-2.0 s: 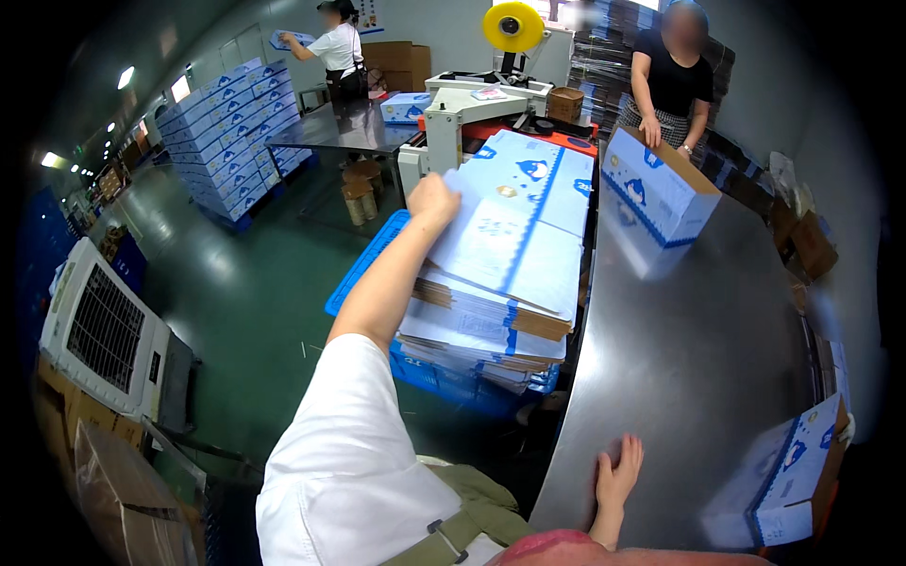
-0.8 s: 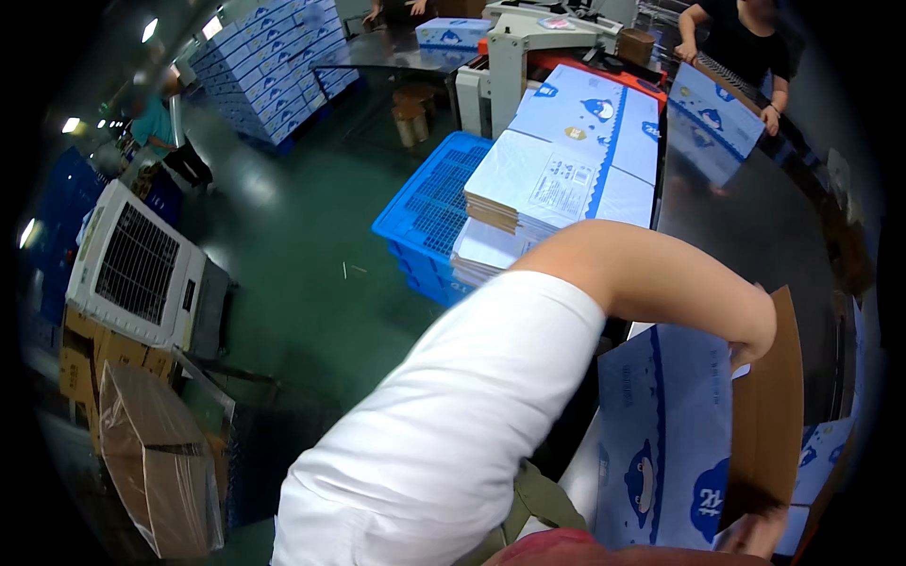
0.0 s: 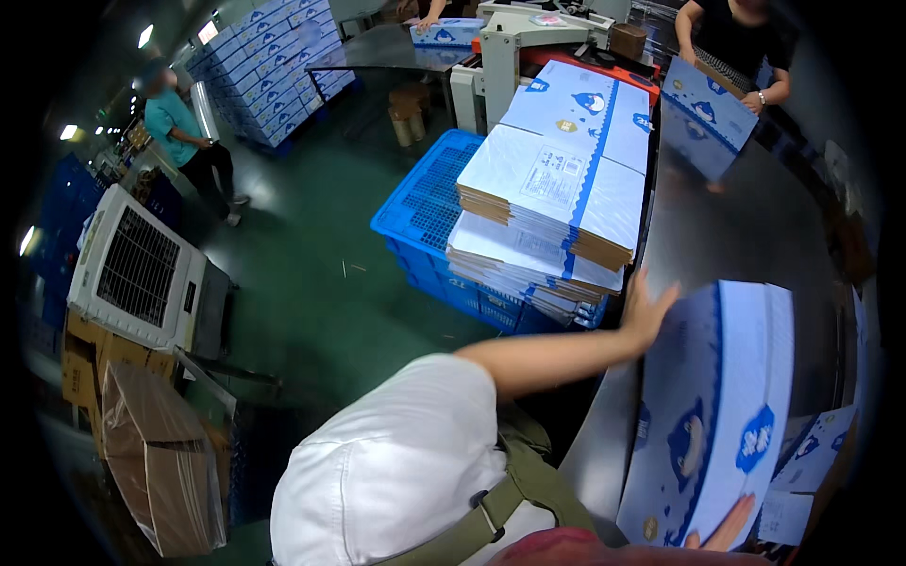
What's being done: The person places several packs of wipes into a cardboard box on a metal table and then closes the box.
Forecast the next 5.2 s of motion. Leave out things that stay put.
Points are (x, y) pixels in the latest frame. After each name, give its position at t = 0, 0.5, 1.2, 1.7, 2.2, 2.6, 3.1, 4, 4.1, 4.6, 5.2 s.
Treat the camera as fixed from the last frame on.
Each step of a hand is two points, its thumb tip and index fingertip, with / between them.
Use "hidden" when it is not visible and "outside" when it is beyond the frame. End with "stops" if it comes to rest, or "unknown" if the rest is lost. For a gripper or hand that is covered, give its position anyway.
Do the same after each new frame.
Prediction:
blue printed cardboard box: (712, 417) (730, 430) (700, 384) (701, 382) (715, 395) (711, 448) (646, 548) (654, 551) (659, 546) (684, 325) (675, 367)
blue and white wipes pack: hidden hidden outside outside outside outside outside outside outside outside (651, 558)
left hand: (691, 320)/(664, 281) (701, 471)/(725, 465) (689, 281)/(695, 273) (692, 284)/(701, 276) (711, 288)/(708, 282) (719, 336)/(728, 336) (717, 461)/(729, 460) (710, 453)/(722, 449) (712, 439)/(724, 433) (664, 217)/(674, 204) (685, 264)/(689, 245)
right hand: (698, 523)/(746, 495) (656, 496)/(680, 487) (638, 488)/(683, 475) (634, 493)/(683, 488) (637, 489)/(688, 489) (631, 520)/(658, 522) (558, 561)/outside (575, 552)/outside (581, 548)/(587, 561) outside outside

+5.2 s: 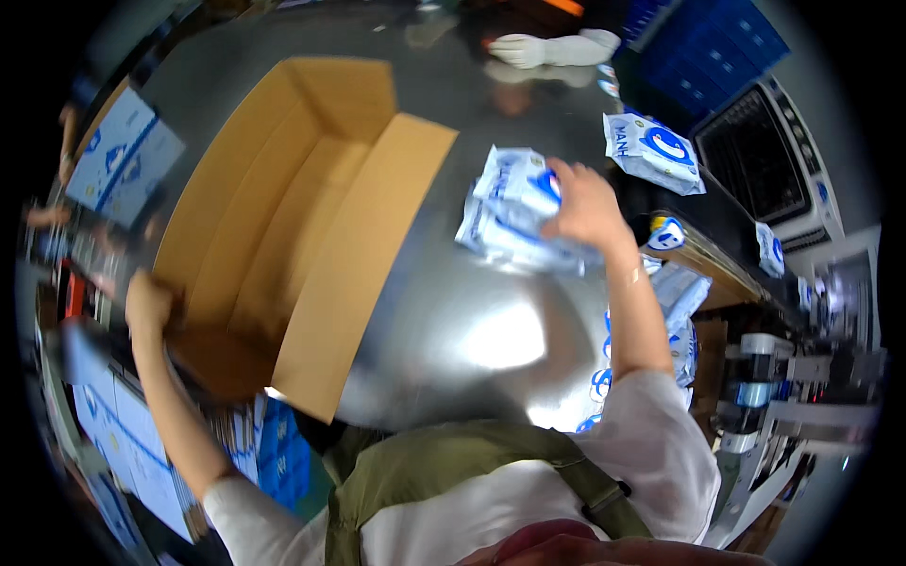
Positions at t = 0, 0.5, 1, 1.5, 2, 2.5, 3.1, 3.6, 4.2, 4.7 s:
blue printed cardboard box: (297, 241) (349, 191) (303, 196) (303, 196) (303, 196) (303, 196) (303, 196) (303, 196) (285, 198) (252, 302)
blue and white wipes pack: (521, 184) (307, 113) (235, 266) stops
blue and white wipes pack: (512, 241) (465, 299) (465, 299) (475, 299) (438, 386) (462, 380) (445, 371) (420, 314) (217, 265) (217, 265)
blue and white wipes pack: (654, 151) (654, 151) (581, 152) (587, 160) (485, 312) (462, 313) (462, 313) (502, 272) (201, 304) (201, 304)
blue and white wipes pack: (769, 249) (769, 249) (769, 249) (620, 125) (511, 258) (477, 260) (481, 257) (586, 190) (332, 144) (332, 144)
blue and white wipes pack: hidden hidden (786, 259) (786, 259) (786, 259) (786, 259) (556, 172) (643, 168) (361, 115) (361, 115)
left hand: (177, 285)/(163, 279) (219, 183)/(222, 177) (362, 314)/(355, 264) (436, 349)/(455, 292) (390, 407)/(416, 351) (422, 348)/(391, 304) (426, 371)/(418, 363) (440, 360)/(366, 280) (345, 289)/(302, 246) (186, 327)/(149, 298)
right hand: (555, 227)/(559, 164) (374, 129)/(364, 125) (583, 185)/(585, 137) (624, 159)/(625, 108) (512, 320)/(528, 240) (489, 284)/(482, 213) (559, 174)/(554, 154) (661, 189)/(634, 157) (394, 149)/(399, 127) (415, 313)/(432, 260)

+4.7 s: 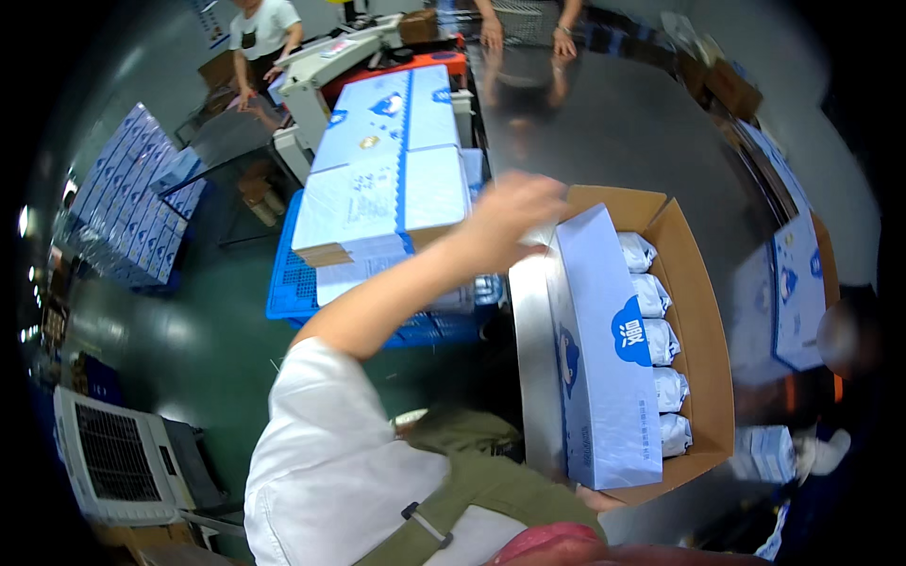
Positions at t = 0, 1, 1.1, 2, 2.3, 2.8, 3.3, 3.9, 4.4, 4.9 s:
blue printed cardboard box: (637, 340) (552, 70) (544, 56) (544, 56) (544, 56) (544, 56) (544, 56) hidden hidden hidden
blue printed cardboard box: (385, 158) (589, 270) (661, 339) (675, 375) (718, 393) (702, 401) (650, 357) (683, 316) (659, 300) (653, 301)
left hand: (531, 247)/(552, 201) (529, 433)/(537, 446) (528, 472)/(538, 474) (633, 248)/(623, 176) (601, 422)/(607, 393) (620, 403)/(626, 386) (585, 231)/(582, 227) (602, 212)/(590, 192) (594, 206)/(585, 189) (589, 205)/(592, 186)
right hand: (625, 441)/(659, 428) (713, 329)/(700, 307) (762, 363)/(744, 348) (684, 430)/(723, 381) (672, 534)/(727, 493) (652, 437)/(659, 425) (624, 456)/(649, 418) (633, 402)/(673, 391) (628, 414)/(652, 405) (624, 416)/(648, 405)

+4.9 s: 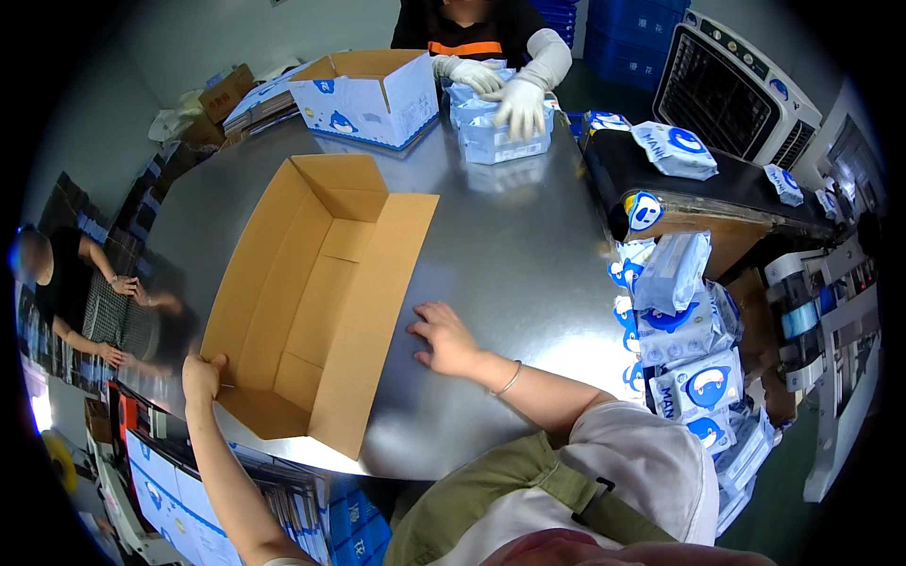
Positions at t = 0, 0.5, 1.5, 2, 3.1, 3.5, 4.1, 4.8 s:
blue printed cardboard box: (319, 304) (319, 305) (334, 305) (335, 290) (279, 314) stops
blue and white wipes pack: (674, 149) (674, 149) (490, 245) (256, 391) (246, 395) stops
blue and white wipes pack: (783, 184) (783, 184) (783, 184) (783, 184) (783, 184) (472, 307) (444, 417) (472, 427)
blue and white wipes pack: hidden (721, 211) (721, 211) (721, 211) (544, 138) (469, 252) (415, 349) (448, 380)
blue and white wipes pack: hidden hidden hidden hidden (777, 185) (777, 185) (777, 185) (707, 148)
left hand: (221, 363)/(208, 352) (219, 363)/(209, 346) (227, 354)/(217, 363) (226, 333)/(225, 348) (431, 399)/(403, 373) (424, 417)/(397, 388) (453, 409)/(416, 342) (460, 389)/(417, 338)
right hand: (420, 356)/(412, 330) (420, 357)/(412, 331) (519, 252)/(514, 219) (309, 350)/(310, 345) (568, 168)/(559, 120) (523, 300)/(503, 243) (467, 367)/(428, 308) (661, 163)/(663, 122)

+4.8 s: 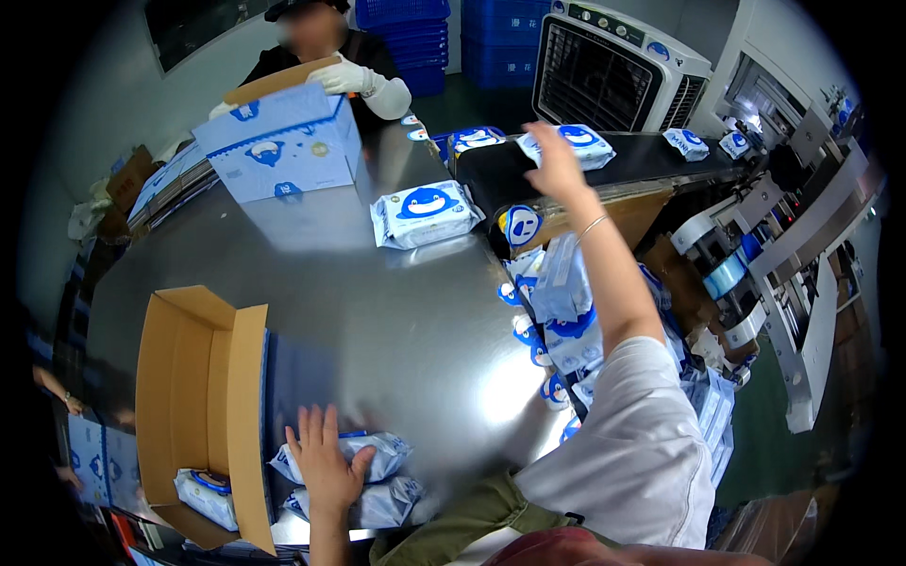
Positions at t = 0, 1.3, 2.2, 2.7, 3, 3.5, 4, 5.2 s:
blue printed cardboard box: (202, 410) (202, 410) (202, 410) (196, 429) (242, 478) (171, 542) hidden hidden
blue printed cardboard box: outside outside outside outside outside outside hidden (265, 420)
blue and white wipes pack: (361, 502) (375, 506) (201, 499) (196, 469) (196, 469) (196, 469) hidden hidden
blue and white wipes pack: (347, 456) (374, 473) (204, 458) (191, 436) (191, 436) (191, 436) hidden hidden
blue and white wipes pack: (425, 214) (389, 367) (256, 306) (206, 376) (206, 376) (206, 376) hidden hidden
blue and white wipes pack: (569, 146) (381, 319) (270, 235) (206, 344) (206, 344) (206, 344) hidden hidden
left hand: (379, 450)/(328, 412) (372, 474)/(338, 447) (238, 515)/(175, 492) (259, 467)/(218, 461) (268, 554)/(254, 537) unknown
right hand: (533, 170)/(526, 127) (393, 348)/(388, 288) (366, 256)/(352, 192) (232, 346)/(223, 327) (415, 426)/(391, 385) (266, 460)/(249, 403) (299, 474)/(284, 464) (222, 377)/(226, 320)

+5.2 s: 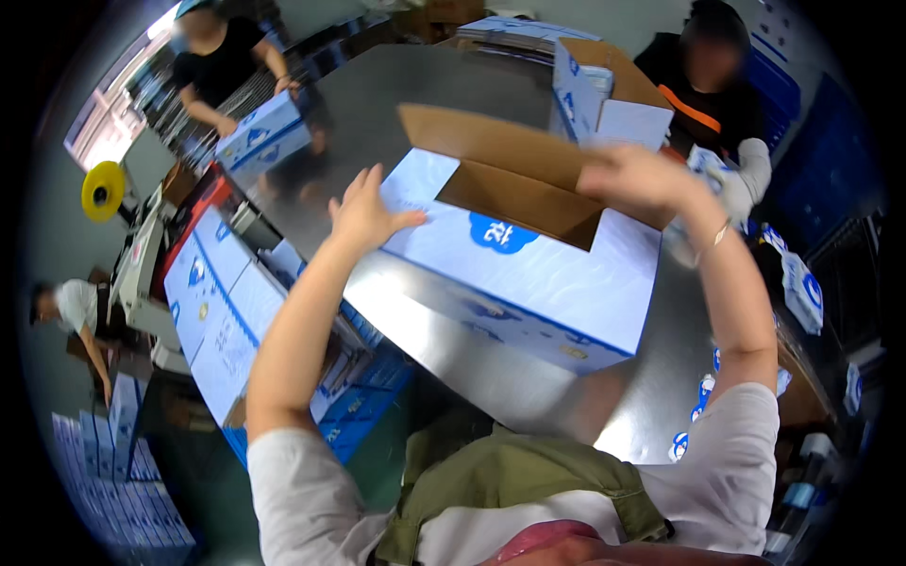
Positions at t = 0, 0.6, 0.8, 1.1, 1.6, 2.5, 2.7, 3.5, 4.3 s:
blue printed cardboard box: (524, 248) (622, 207) (534, 246) (534, 251) (512, 245) (490, 216) (485, 221) (502, 233) (492, 229)
blue and white wipes pack: hidden hidden hidden hidden hidden hidden hidden (688, 289) (426, 259)
left hand: (417, 220)/(375, 170) (509, 285)/(505, 261) (468, 321)/(467, 301) (422, 201)/(412, 154) (392, 213)/(380, 204) (375, 199)/(370, 196) (373, 199)/(363, 197) (394, 199)/(375, 199) (387, 205)/(381, 195)
right hand: (578, 193)/(589, 165) (604, 315)/(597, 297) (499, 349)/(492, 331) (566, 297)/(538, 286) (546, 323)/(537, 280) (571, 306)/(589, 280) (595, 310)/(606, 282) (680, 321)/(706, 282) (529, 268)/(522, 232)

